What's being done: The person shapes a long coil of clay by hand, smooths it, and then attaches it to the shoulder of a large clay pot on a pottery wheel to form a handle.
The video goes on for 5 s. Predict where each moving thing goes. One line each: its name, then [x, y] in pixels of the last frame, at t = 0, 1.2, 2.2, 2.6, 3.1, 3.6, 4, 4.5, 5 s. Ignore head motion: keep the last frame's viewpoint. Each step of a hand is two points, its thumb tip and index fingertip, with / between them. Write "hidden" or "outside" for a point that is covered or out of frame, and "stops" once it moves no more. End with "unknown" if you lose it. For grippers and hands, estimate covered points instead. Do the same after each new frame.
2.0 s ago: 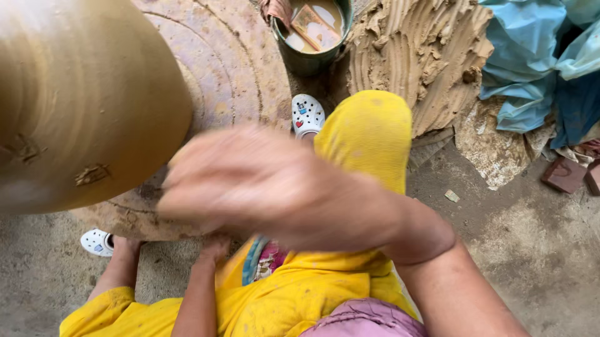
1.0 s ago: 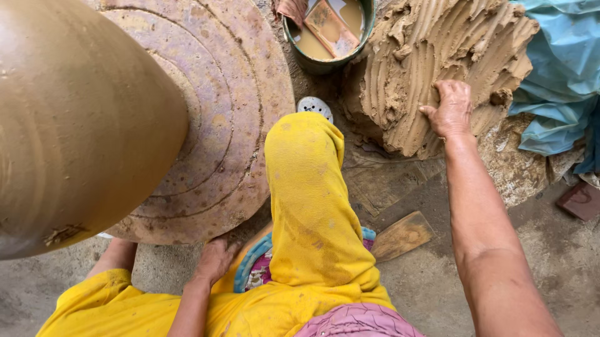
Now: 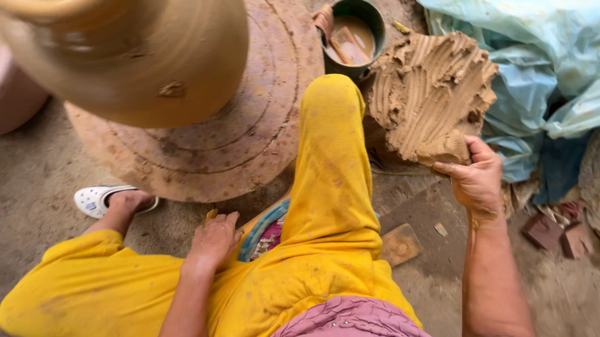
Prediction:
hand-worked piece of brown clay: [443, 150] [246, 193] [269, 218] [267, 218] [226, 272] [199, 277] [205, 280] [201, 263] [222, 280]
left hand: [240, 232]/[234, 214] [204, 180]/[250, 160] [233, 196]/[272, 180] [236, 200]/[270, 173] outside/[157, 236] [139, 263]/[173, 242] outside/[155, 261] [145, 252]/[182, 231] [162, 331]/[185, 266]
right hand: [435, 165]/[444, 141] [374, 120]/[396, 80] [429, 164]/[436, 152] [307, 269]/[297, 250] [254, 284]/[244, 199] [226, 317]/[188, 252] [249, 268]/[223, 228] [209, 325]/[218, 205] [240, 261]/[225, 231]

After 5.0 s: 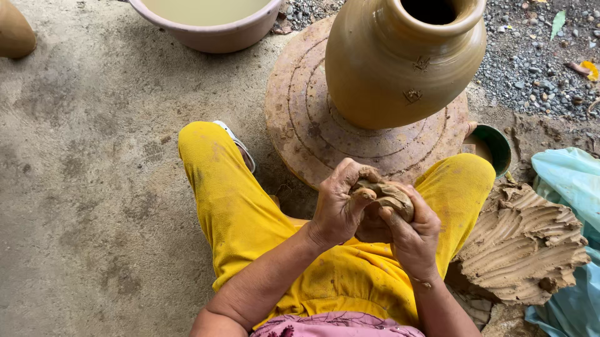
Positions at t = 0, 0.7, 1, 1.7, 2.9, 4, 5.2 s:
hand-worked piece of brown clay: [382, 206] [388, 205] [389, 205] [372, 192] [374, 201] [385, 203] [393, 212]
left hand: [375, 195]/[373, 179] [394, 219]/[380, 173] [389, 232]/[372, 166] [339, 174]/[356, 170] [342, 168]/[361, 176] [382, 196]/[375, 182] [412, 241]/[402, 194]
right hand: [381, 209]/[387, 184] [413, 207]/[399, 191] [432, 198]/[409, 184] [359, 218]/[392, 169] [363, 215]/[386, 179] [398, 192]/[404, 187] [394, 192]/[386, 187]

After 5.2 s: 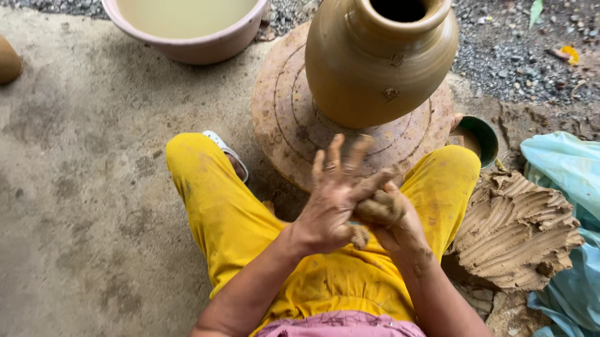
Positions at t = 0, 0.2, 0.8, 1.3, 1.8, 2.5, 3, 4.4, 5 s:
hand-worked piece of brown clay: [377, 208] [381, 193] [372, 202] [351, 190] [347, 203] [384, 220] [405, 215] [437, 208] [412, 190]
left hand: [393, 234]/[381, 189] [392, 235]/[367, 156] [369, 222]/[377, 171] [352, 207]/[341, 145] [350, 187]/[340, 166] [399, 233]/[388, 200] [410, 271]/[428, 215] [405, 281]/[415, 236] [423, 219]/[416, 188]
right hand: [378, 189]/[371, 183] [394, 181]/[398, 160] [388, 171]/[404, 163] [371, 216]/[370, 194] [363, 226]/[365, 197] [426, 222]/[443, 167] [393, 246]/[380, 189] [456, 156]/[444, 117] [411, 171]/[434, 126]

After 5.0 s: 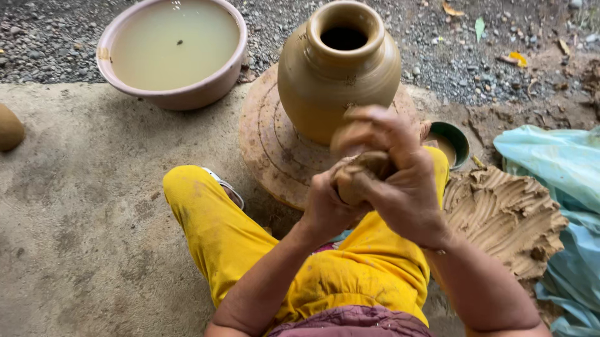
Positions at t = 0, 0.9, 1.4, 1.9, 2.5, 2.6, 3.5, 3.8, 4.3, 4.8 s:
hand-worked piece of brown clay: [360, 178] [374, 194] [395, 188] [402, 192] [359, 186] [362, 186] [377, 193] [375, 186] [384, 180] [396, 165]
left hand: [379, 204]/[372, 180] [388, 244]/[385, 183] [393, 256]/[397, 224] [377, 260]/[396, 194] [388, 235]/[377, 162] [388, 242]/[382, 170] [399, 239]/[395, 176] [398, 236]/[384, 184] [381, 258]/[392, 210] [382, 242]/[381, 169]
right hand: [347, 160]/[355, 120] [343, 167]/[340, 130] [389, 142]/[386, 98] [407, 145]/[394, 97] [345, 182]/[322, 136] [336, 193]/[310, 158] [348, 147]/[337, 102] [350, 134]/[341, 89] [363, 106]/[352, 54] [396, 69]/[386, 20]

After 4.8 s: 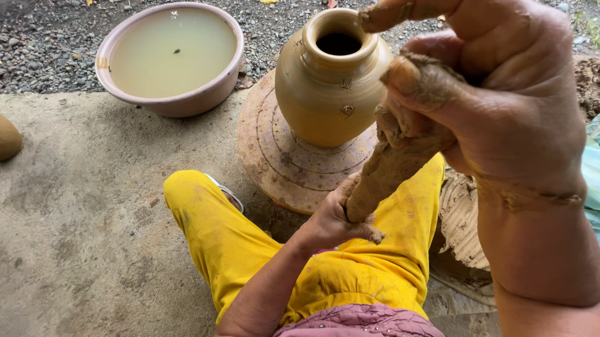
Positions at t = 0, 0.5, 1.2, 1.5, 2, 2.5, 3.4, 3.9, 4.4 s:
hand-worked piece of brown clay: [392, 161] [404, 144] [365, 183] [369, 180] [382, 168] [393, 156] [398, 139] [406, 129] [402, 128]
left hand: [380, 239]/[378, 167] [380, 220]/[368, 160] [400, 198]/[390, 134] [406, 216]/[402, 152] [399, 215]/[389, 126] [398, 207]/[366, 117] [388, 250]/[380, 153] [386, 232]/[385, 168] [392, 189]/[385, 125]
right hand: [391, 64]/[380, 16] [431, 69]/[413, 21] [346, 141]/[335, 104] [349, 140]/[334, 110] [366, 100]/[347, 66] [388, 48]/[371, 14] outside/[453, 42] outside/[527, 37] outside/[479, 48]

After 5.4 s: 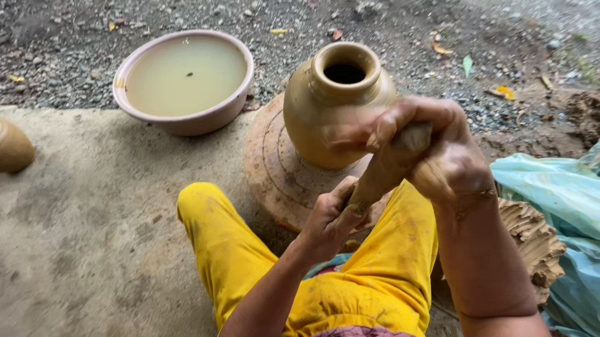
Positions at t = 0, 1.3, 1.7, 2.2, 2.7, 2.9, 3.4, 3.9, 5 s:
hand-worked piece of brown clay: [386, 167] [379, 184] [383, 177] [387, 172] [400, 153] [395, 145] [407, 127] [419, 118] [386, 123]
left hand: [362, 207]/[375, 199] [404, 201]/[398, 184] [388, 228]/[387, 142] [407, 237]/[409, 167] [389, 234]/[381, 141] [388, 242]/[393, 157] [385, 222]/[382, 201] [374, 252]/[375, 163] [373, 172]/[379, 143]
right hand: [403, 175]/[384, 142] [360, 147]/[338, 144] [359, 127]/[342, 109] [377, 96]/[343, 86] [415, 5]/[390, 27] [418, 14]/[474, 57] [430, 1]/[466, 35] [424, 11]/[437, 30] [410, 76]/[388, 45]

